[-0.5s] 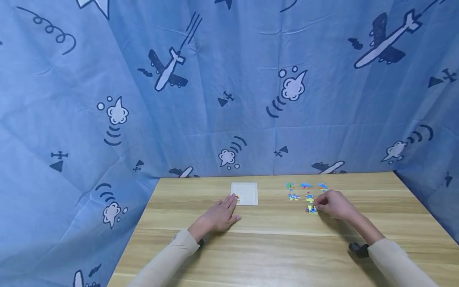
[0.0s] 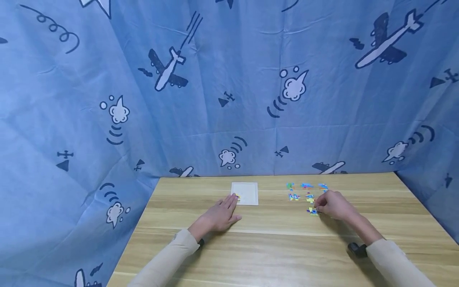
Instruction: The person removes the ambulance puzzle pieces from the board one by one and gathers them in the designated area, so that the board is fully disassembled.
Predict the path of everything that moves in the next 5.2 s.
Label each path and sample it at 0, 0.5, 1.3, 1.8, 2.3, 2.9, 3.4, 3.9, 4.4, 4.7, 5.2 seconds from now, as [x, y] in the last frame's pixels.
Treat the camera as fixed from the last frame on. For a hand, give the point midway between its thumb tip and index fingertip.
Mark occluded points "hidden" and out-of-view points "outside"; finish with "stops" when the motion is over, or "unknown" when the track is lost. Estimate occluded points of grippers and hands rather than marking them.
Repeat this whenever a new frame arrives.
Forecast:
yellow and blue corner puzzle piece: [237, 199] [237, 199] [237, 199] [237, 199] [237, 199] [237, 199] [237, 198] [237, 198] [238, 197] [241, 193] [255, 190]
right hand: [324, 208] [324, 209] [301, 195] [271, 189] [252, 198] [247, 197] [247, 198] [248, 195] [248, 194] [252, 190] [264, 187]

